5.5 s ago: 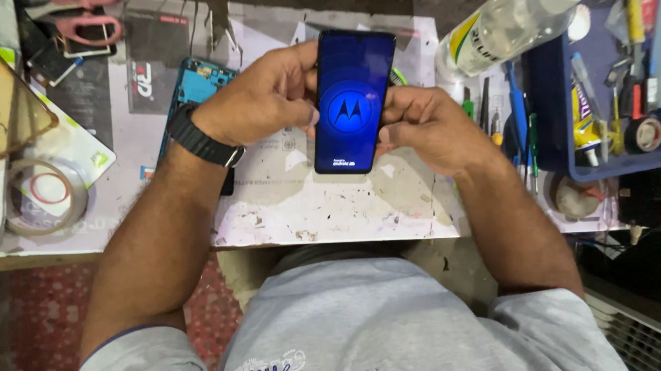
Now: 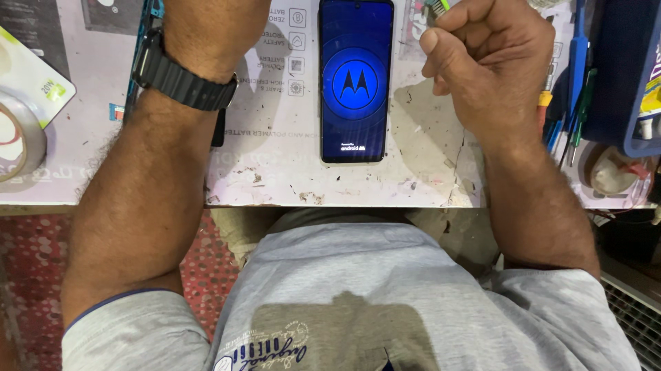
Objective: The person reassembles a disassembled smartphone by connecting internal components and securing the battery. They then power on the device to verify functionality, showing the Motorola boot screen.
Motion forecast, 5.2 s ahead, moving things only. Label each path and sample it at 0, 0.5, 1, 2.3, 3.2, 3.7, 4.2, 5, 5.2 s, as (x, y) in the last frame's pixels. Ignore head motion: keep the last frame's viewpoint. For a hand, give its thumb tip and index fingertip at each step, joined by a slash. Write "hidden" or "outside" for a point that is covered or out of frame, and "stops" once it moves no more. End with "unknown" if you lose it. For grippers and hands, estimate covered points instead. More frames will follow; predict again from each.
wooden drawer: (212, 208) (212, 208) (212, 208) (194, 219) (222, 203) stops
black smartphone in a gray case: hidden hidden hidden hidden hidden (185, 282) outside (266, 248) (274, 236)
right hand: (430, 29)/(442, 28) (413, 30)/(426, 31) (424, 37)/(438, 46) (291, 188)/(318, 149) (245, 190)/(246, 147) (244, 325)/(224, 265) outside/(284, 257) (341, 203)/(244, 243) (347, 195)/(245, 230)

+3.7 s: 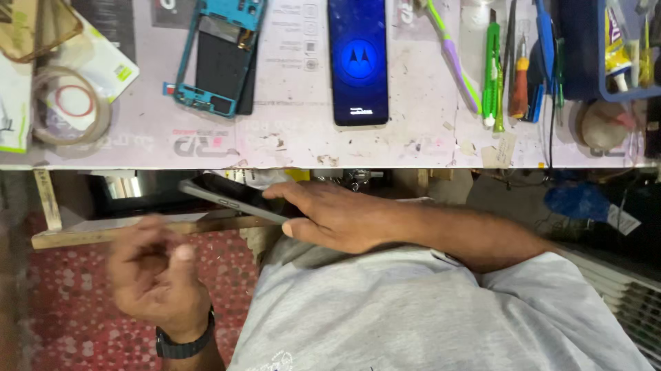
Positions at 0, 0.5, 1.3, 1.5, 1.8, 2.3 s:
black smartphone in a gray case: (243, 200) (277, 166) (318, 126) (323, 121) (320, 120) (309, 100)
left hand: (185, 239)/(154, 232) (217, 185)/(217, 84) (260, 77)/(318, 71) (272, 69)/(324, 64) (285, 66)/(329, 64) (280, 33)/(319, 39)
right hand: (289, 230)/(269, 195) (321, 240)/(330, 133) (363, 102)/(293, 156) (367, 98)/(293, 147) (369, 96)/(291, 140) (340, 155)/(312, 104)

